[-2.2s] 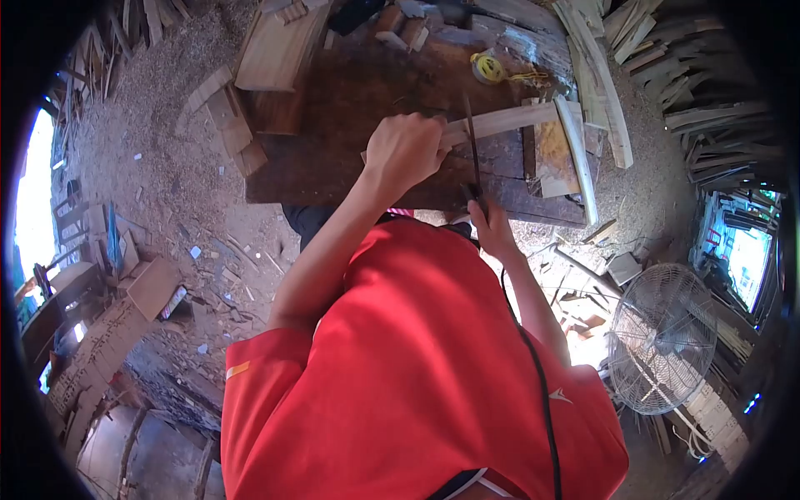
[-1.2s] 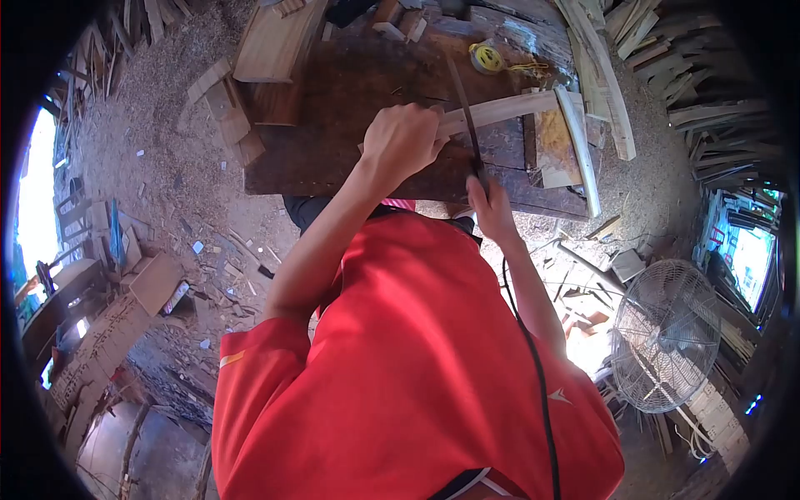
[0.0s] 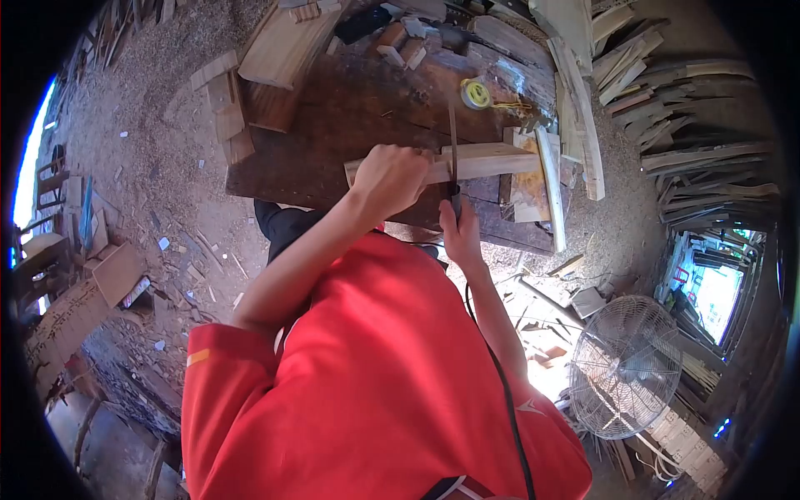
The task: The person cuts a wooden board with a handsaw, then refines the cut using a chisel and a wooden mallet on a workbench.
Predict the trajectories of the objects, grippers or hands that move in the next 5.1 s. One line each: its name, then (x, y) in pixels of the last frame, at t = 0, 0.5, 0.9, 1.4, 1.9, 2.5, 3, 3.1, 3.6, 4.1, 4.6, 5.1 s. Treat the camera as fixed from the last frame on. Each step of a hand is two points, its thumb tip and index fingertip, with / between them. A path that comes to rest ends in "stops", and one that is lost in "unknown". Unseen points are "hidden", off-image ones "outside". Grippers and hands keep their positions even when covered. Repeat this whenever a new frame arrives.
notched wooden board: (444, 165) (442, 155) (444, 157) (442, 156) (445, 158) (444, 143) (448, 149) (449, 148) (451, 152) (458, 153) stops
handsaw with dark handle: (454, 165) (452, 168) (452, 161) (451, 198) (449, 172) (444, 183) (459, 196) (461, 199) (532, 200) (559, 132) (533, 182) (533, 182)
claw hammer with pale wooden handle: (551, 185) (551, 185) (551, 185) (551, 185) (551, 185) (551, 185) (551, 185) (551, 185) (551, 185) (551, 185) (543, 176) (590, 176)
left hand: (421, 179)/(421, 164) (420, 172)/(412, 156) (422, 173)/(413, 157) (423, 168)/(413, 153) (424, 176)/(413, 160) (430, 165)/(412, 148) (427, 168)/(413, 152) (429, 167)/(414, 152) (433, 171)/(416, 156) (435, 177)/(420, 158) stops
right hand: (441, 204)/(445, 201) (439, 208)/(439, 216) (441, 206)/(439, 215) (440, 228)/(439, 220) (440, 212)/(441, 207) (439, 230)/(441, 223) (469, 238)/(473, 228) (472, 239)/(479, 228) (513, 232)/(520, 229) (540, 152)/(555, 152) (547, 192)/(561, 192) (583, 195)/(580, 206)

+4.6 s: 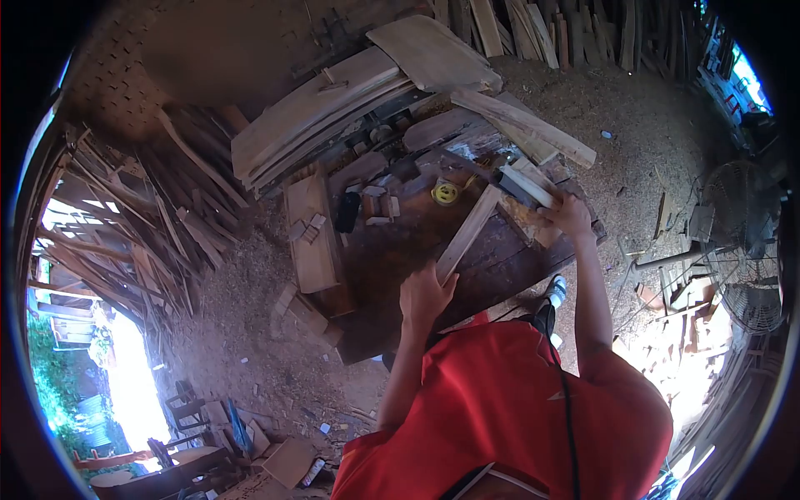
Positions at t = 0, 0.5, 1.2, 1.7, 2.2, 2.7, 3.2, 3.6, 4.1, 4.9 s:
notched wooden board: (456, 249) (458, 249) (455, 249) (440, 277) stops
claw hammer with pale wooden handle: (540, 194) (559, 160) (530, 193) (535, 193) (536, 192) (537, 193) (539, 192) (549, 194) (558, 202) (554, 202)
small metal nail: hidden hidden hidden hidden hidden hidden (419, 252) (440, 262) (439, 256) (447, 273)
left hand: (455, 275)/(436, 272) (456, 275)/(436, 275) (454, 277)/(434, 274) (429, 290)/(409, 281) (406, 261)/(394, 259) (407, 259)/(401, 257) (424, 251)/(423, 250) (439, 266)/(441, 257) (432, 260)/(438, 250) (441, 275)/(450, 261)
right hand: (544, 207)/(556, 193) (557, 186)/(569, 191) (531, 212)/(543, 216) (533, 213)/(541, 222) (535, 211)/(542, 224) (535, 212)/(540, 220) (537, 210)/(539, 220) (544, 207)/(543, 219) stops

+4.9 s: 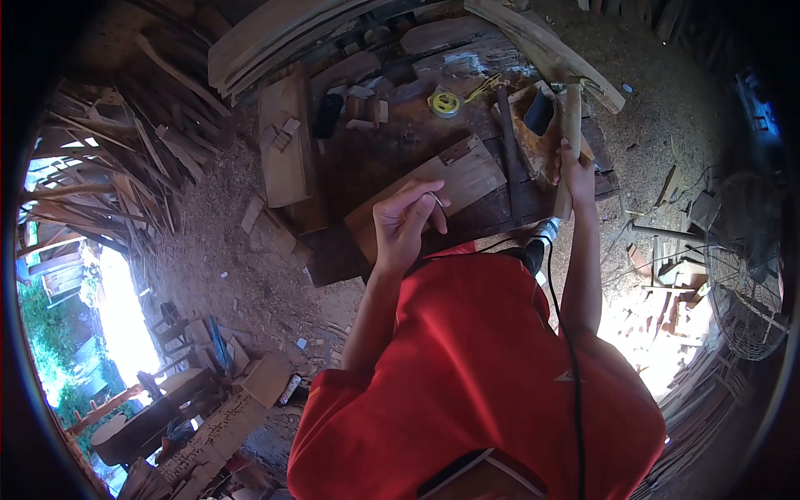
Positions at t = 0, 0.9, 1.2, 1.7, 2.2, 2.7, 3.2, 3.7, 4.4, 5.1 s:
small metal nail: (436, 199) (439, 163) (443, 163) hidden hidden hidden hidden hidden hidden hidden
small metal nail: hidden hidden hidden hidden hidden (533, 62) (456, 158) (452, 163) (455, 163) (456, 158)
left hand: (428, 199)/(441, 184) (436, 172)/(440, 163) (438, 170)/(440, 164) (483, 99)/(477, 94) (522, 68)/(523, 68) (532, 67)/(528, 62) (449, 162)/(451, 156) (444, 168)/(449, 160) (449, 175)/(454, 166) (449, 174)/(454, 156)

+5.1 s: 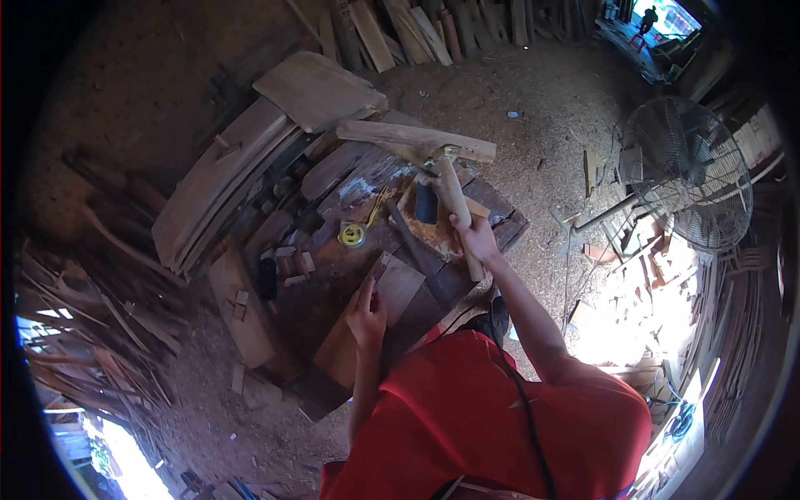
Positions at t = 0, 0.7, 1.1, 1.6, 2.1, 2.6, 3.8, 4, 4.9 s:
claw hammer with pale wooden handle: (459, 210) (456, 235) (424, 298) (424, 299) (425, 303) (425, 301) (423, 301) (421, 301) (416, 296)
left hand: (375, 293)/(372, 279) (376, 294)/(367, 276) (376, 295)/(357, 272) stops
right hand: (452, 216)/(455, 231) (445, 245)/(451, 234) (420, 311)/(421, 295) (419, 313)/(421, 299) (418, 315)/(420, 302) (415, 313)/(418, 300) (414, 312)/(421, 298) (415, 312)/(423, 297) (412, 309)/(417, 294)

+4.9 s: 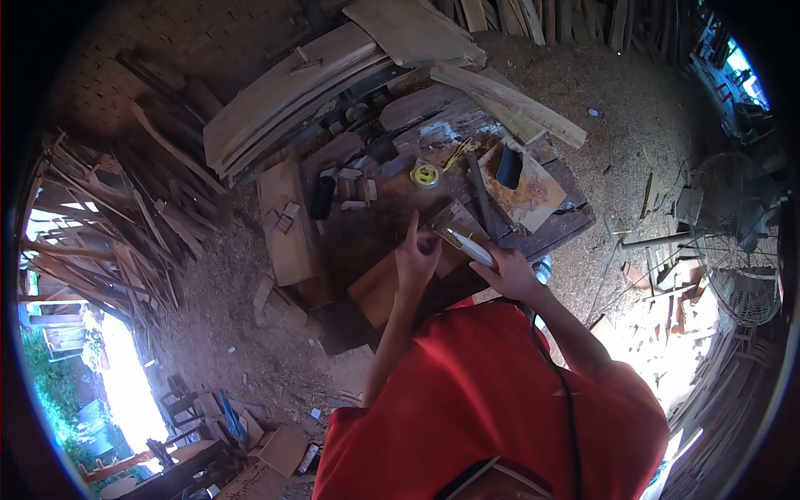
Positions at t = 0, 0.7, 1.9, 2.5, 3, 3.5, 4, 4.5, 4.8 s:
claw hammer with pale wooden handle: (481, 255) (482, 252) (481, 248) (484, 255) (486, 250) (486, 239) (490, 238) (482, 229) (477, 241)
left hand: (442, 243)/(419, 213) (444, 258)/(416, 231) (444, 258)/(415, 231) (441, 257)/(415, 231) (441, 255)/(415, 231) (437, 238)/(420, 217) (446, 250)/(416, 221) (451, 252)/(416, 224) (454, 254)/(417, 224)
right hand: (474, 266)/(482, 253) (478, 264)/(486, 252) (472, 259)/(481, 245) (479, 265)/(484, 252) (477, 259)/(484, 245) (480, 246)/(490, 230) (488, 244)/(497, 225) (471, 234)/(470, 214) (480, 242)/(471, 228)

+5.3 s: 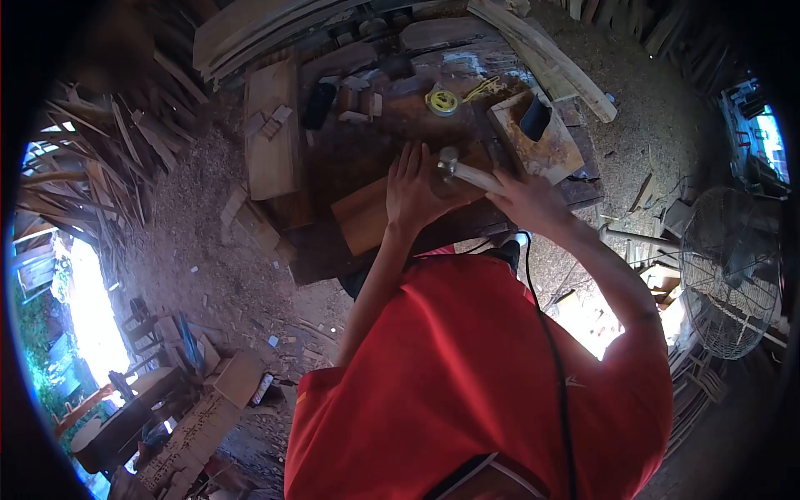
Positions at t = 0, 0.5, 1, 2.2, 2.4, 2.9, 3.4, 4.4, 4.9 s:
claw hammer with pale wooden handle: (498, 186) (508, 185) (499, 167) (495, 162) (495, 162) (497, 161) (505, 162) (508, 189) (499, 191)
left hand: (466, 199)/(427, 146) (452, 186)/(432, 153) (434, 198)/(425, 192) (435, 166)/(435, 161) (433, 166)/(436, 159) (439, 172)/(441, 165) (441, 176)/(444, 167) (439, 178)/(429, 144) (440, 178)/(427, 144)
right hand: (492, 197)/(501, 176) (494, 190)/(502, 186) (487, 172)/(501, 161) (486, 170)/(501, 162) (485, 169)/(501, 162) (486, 169)/(501, 161) (497, 169)/(505, 153) (500, 206)/(505, 197) (497, 206)/(507, 193)

